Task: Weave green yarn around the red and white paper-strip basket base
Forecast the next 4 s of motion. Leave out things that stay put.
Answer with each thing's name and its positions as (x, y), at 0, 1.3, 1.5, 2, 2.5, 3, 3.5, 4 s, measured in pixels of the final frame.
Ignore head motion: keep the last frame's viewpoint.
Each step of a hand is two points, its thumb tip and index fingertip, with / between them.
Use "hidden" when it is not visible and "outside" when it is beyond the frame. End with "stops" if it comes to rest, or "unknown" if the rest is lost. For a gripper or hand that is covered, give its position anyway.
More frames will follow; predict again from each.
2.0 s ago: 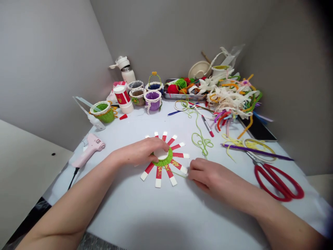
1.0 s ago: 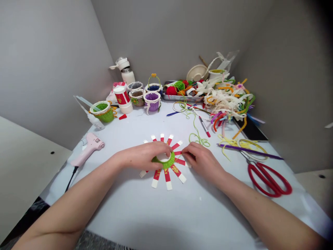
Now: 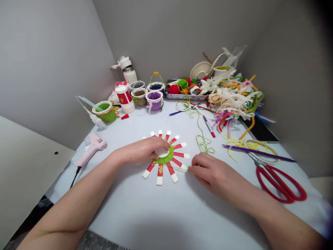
green yarn strand: (203, 143) (203, 137) (203, 137) (204, 142) (204, 146) (201, 137) (201, 137) (202, 141)
left hand: (155, 155)/(168, 153) (169, 165)/(175, 161) (168, 163)/(175, 154) (156, 155)/(170, 156) (157, 156)/(170, 156) (160, 159)/(173, 161) (171, 164)/(174, 152) (162, 159)/(173, 154)
right hand: (197, 169)/(191, 178) (189, 154)/(186, 157) (189, 154)/(186, 157) (193, 163)/(185, 168) (200, 174)/(201, 184) (190, 152)/(185, 155) (189, 153)/(184, 155) (197, 162)/(192, 168)

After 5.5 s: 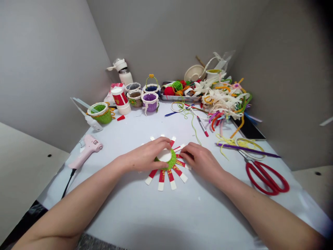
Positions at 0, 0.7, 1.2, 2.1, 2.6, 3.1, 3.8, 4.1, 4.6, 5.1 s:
green yarn strand: (197, 137) (199, 141) (201, 147) (197, 137) (198, 144) (198, 141) (195, 134) (200, 155) (195, 131) (195, 133)
left hand: (169, 165)/(172, 154) (157, 158)/(167, 152) (157, 158)/(167, 152) (168, 165)/(172, 153) (158, 157)/(168, 154) (158, 158)/(167, 154) (168, 162)/(170, 158) stops
right hand: (182, 153)/(181, 157) (191, 161)/(186, 167) (196, 170)/(196, 178) (184, 155)/(183, 159) (190, 169)/(189, 177) (194, 164)/(192, 171) (185, 151)/(182, 154) unknown

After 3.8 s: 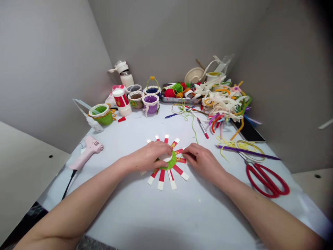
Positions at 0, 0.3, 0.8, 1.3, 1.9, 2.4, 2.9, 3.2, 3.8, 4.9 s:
green yarn strand: (196, 136) (201, 157) (195, 133) (195, 135) (198, 141) (198, 143) (199, 145) (196, 138) (195, 134) (199, 145)
left hand: (169, 164)/(171, 160) (169, 163)/(171, 161) (169, 164)/(171, 160) (168, 164)/(171, 161) (159, 161)/(171, 163) (154, 162)/(167, 165) (162, 163)/(170, 163) (161, 162)/(168, 164) (163, 160)/(170, 155) (157, 159)/(166, 165)

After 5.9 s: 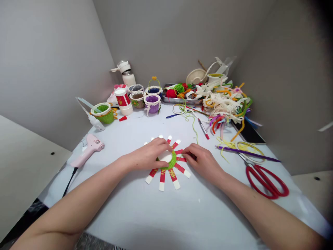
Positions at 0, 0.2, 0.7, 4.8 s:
green yarn strand: (197, 136) (196, 135) (199, 143) (197, 152)
left hand: (168, 164)/(173, 155) (165, 160)/(173, 155) (160, 158)/(172, 158) (116, 30)/(114, 13)
right hand: (185, 153)/(183, 157) (186, 154)/(183, 156) (193, 172)/(189, 181) unknown

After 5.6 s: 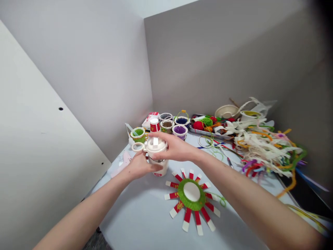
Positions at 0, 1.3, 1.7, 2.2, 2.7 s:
right hand: (153, 157)/(147, 136) (154, 152)/(152, 136) (155, 151)/(150, 137) (163, 157)/(152, 138) (157, 162)/(155, 135)

